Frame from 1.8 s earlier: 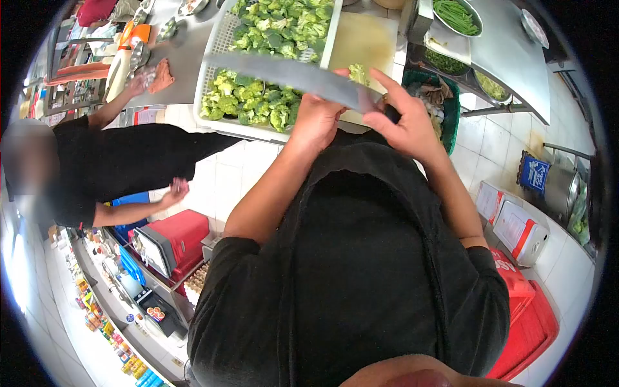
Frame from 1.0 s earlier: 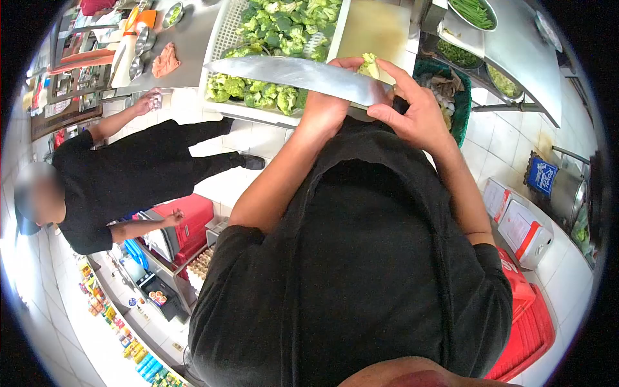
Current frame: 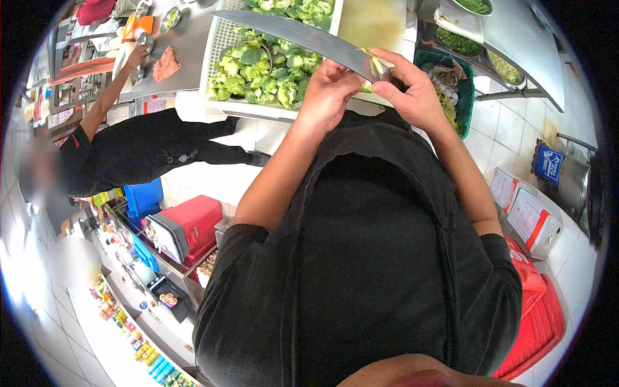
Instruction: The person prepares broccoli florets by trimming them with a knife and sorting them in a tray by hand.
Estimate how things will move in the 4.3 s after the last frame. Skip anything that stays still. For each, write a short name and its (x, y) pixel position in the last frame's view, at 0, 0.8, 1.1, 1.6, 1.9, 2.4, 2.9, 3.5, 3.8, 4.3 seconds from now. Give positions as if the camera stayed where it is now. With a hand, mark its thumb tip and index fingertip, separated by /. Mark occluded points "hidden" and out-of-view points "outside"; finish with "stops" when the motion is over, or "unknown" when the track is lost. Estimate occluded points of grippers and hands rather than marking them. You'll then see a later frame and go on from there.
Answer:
large kitchen knife with black handle: (324, 43) (452, 63) (389, 72) (387, 75) (384, 80) (385, 74) (406, 83) (433, 94) (454, 96) (442, 91)
broccoli floret: (366, 74) (369, 67) (381, 68) (346, 65) (333, 63) (330, 50) (346, 39) (392, 40) (427, 64) (424, 53)
left hand: (360, 77)/(361, 61) (367, 71)/(364, 49) (371, 70)/(374, 54) (346, 67)/(339, 47) (333, 63)/(324, 46) (325, 56)/(311, 40) (343, 45)/(332, 32) (390, 43)/(381, 28) (425, 65)/(420, 47) (425, 56)/(416, 42)
right hand: (372, 87)/(371, 58) (456, 90)/(457, 74) (428, 120)/(425, 95) (431, 119)/(425, 96) (428, 121)/(423, 97) (430, 116)/(422, 93) (438, 127)/(441, 103) (448, 136)/(454, 117) (462, 135)/(465, 123) (454, 135)/(457, 121)

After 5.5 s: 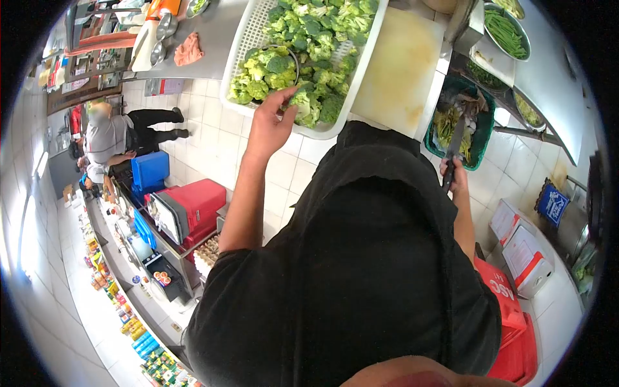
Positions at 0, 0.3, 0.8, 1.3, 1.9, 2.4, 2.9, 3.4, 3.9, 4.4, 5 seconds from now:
large kitchen knife with black handle: (455, 147) (447, 167) (475, 130) (446, 84) (432, 54) (402, 56) (374, 73) (379, 60) (473, 95) (477, 118) (474, 118)
broccoli floret: hidden hidden hidden (324, 45) (395, 92) (402, 87) (410, 92) (411, 95) (328, 85) hidden hidden
left hand: (294, 109)/(296, 92) (284, 101)/(286, 87) (318, 51)/(318, 44) (313, 49)/(315, 39) (392, 104)/(393, 76) (399, 96)/(398, 76) (399, 104)/(400, 83) (403, 101)/(404, 89) (325, 95)/(321, 77) (277, 114)/(271, 100) (301, 55)/(300, 40)
right hand: (453, 156)/(447, 157) (445, 178)/(440, 180) (458, 158)/(465, 144) (436, 124)/(439, 102) (409, 94)/(413, 71) (422, 112)/(433, 89) (399, 131)/(424, 91) (405, 115)/(419, 92) (472, 130)/(480, 128) (475, 142)/(479, 137) (472, 143)/(476, 137)

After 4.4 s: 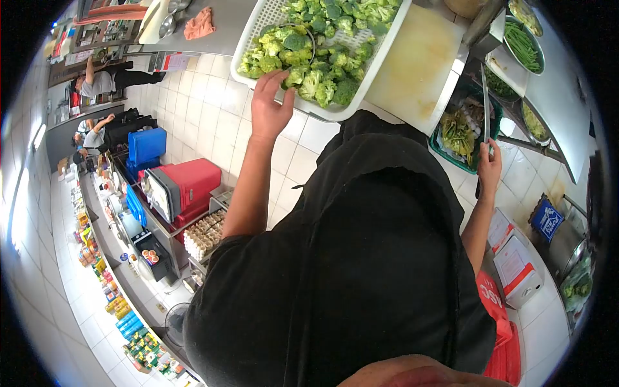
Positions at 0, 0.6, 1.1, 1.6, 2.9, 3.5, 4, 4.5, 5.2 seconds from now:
large kitchen knife with black handle: (486, 121) (484, 121) (487, 121) (422, 44) (421, 45) (496, 111) (497, 116) (473, 89) (406, 29)
broccoli floret: hidden hidden hidden (368, 28) (415, 77) hidden hidden hidden hidden
left hand: (290, 89)/(286, 74) (324, 33)/(324, 18) (345, 27)/(348, 15) (357, 25)/(360, 21) (407, 74)/(413, 67) (350, 20)/(351, 19) (352, 29)/(350, 18) (354, 30)/(348, 19) (396, 65)/(396, 43)
right hand: (482, 144)/(486, 140) (479, 144)/(484, 139) (479, 151)/(482, 141) (443, 105)/(450, 77) (430, 93)/(440, 76) (490, 140)/(495, 133) (489, 144)/(495, 136) (469, 131)/(475, 119) (429, 78)/(411, 62)

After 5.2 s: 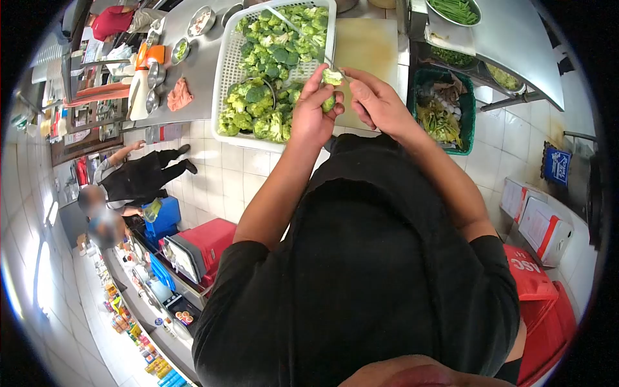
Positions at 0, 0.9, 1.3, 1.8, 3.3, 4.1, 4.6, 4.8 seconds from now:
large kitchen knife with black handle: (319, 52) (313, 94) (322, 81) (437, 77) (420, 83) (432, 89) (302, 61) (256, 66)
broccoli floret: (330, 89) (346, 94) (354, 114) (284, 104) hidden hidden hidden hidden
broccoli floret: hidden hidden hidden hidden hidden hidden (287, 57) (301, 58)
left hand: (330, 86)/(326, 66) (340, 95)/(346, 87) (355, 101)/(360, 94) (291, 102)/(283, 89) (276, 79)/(280, 74) (279, 66)/(280, 62) (276, 57)/(283, 49) (281, 59)/(293, 54)
right hand: (351, 85)/(339, 77) (352, 128)/(354, 89) (362, 118)/(367, 92) (448, 112)/(458, 109) (420, 111)/(431, 106) (424, 115)/(442, 106) (330, 104)/(341, 73) (285, 100)/(302, 61)

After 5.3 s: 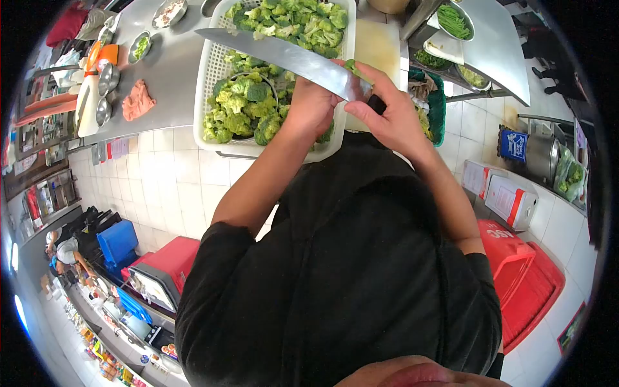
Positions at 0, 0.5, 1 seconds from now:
large kitchen knife with black handle: (305, 64) (335, 47) (450, 77)
broccoli floret: (353, 70) (357, 82) hidden
left hand: (342, 71)/(341, 62) (347, 76)/(349, 67) (297, 34)/(299, 32)
right hand: (348, 109)/(360, 69) (364, 92)/(373, 69) (451, 106)/(455, 106)

